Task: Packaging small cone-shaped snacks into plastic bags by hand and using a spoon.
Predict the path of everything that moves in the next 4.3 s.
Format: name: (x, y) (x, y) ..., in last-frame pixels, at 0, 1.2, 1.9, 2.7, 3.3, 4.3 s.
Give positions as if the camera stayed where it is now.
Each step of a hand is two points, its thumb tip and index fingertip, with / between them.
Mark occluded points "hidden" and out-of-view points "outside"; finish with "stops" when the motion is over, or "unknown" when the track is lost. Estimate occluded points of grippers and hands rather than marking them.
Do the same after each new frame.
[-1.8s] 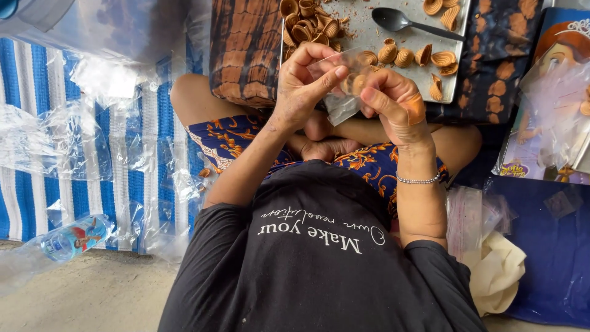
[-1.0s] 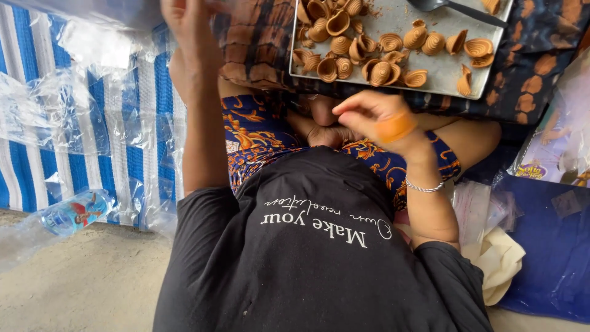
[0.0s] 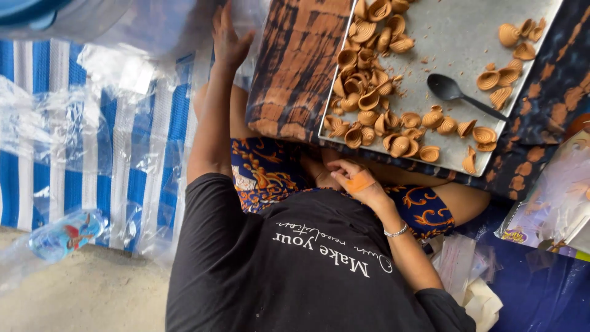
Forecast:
stack of empty clear plastic bags: (251, 26) (307, 61) (315, 78) (310, 96) (313, 101) (314, 101)
left hand: (254, 30)/(230, 1) (310, 98)/(285, 54) (279, 77)/(288, 59) (239, 80)/(251, 55) (224, 84)/(237, 53) (400, 175)/(404, 160)
right hand: (332, 174)/(327, 166) (332, 188)/(328, 179) (342, 201)/(335, 191) (316, 122)/(325, 75) (310, 110)/(323, 73) (401, 162)/(416, 157)

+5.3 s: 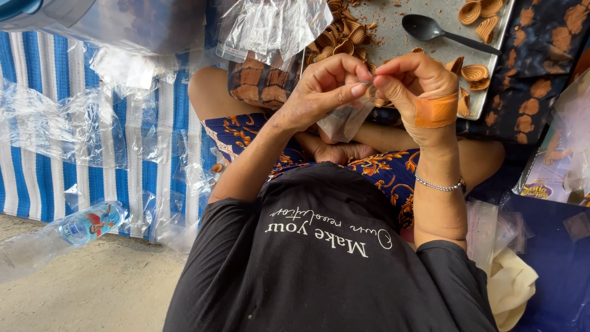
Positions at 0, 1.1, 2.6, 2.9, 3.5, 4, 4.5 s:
small clear zip bag: (348, 111) (369, 85) (363, 78) (358, 72) (335, 61) (280, 37) (290, 40)
black plastic spoon: (443, 33) (443, 33) (443, 33) (443, 33) (444, 35) (423, 25) (370, 56)
left hand: (362, 86)/(369, 76) (355, 93)/(382, 59) (372, 73)/(386, 37) (343, 54)/(368, 31) (307, 27)/(331, 17) (246, 15)/outside (256, 16)/(274, 4)
right hand: (375, 76)/(384, 73) (384, 77)/(413, 38) (428, 100)/(398, 43) (422, 102)/(389, 47) (466, 56)/(464, 38) (438, 30)/(434, 20) (385, 55)/(374, 50)

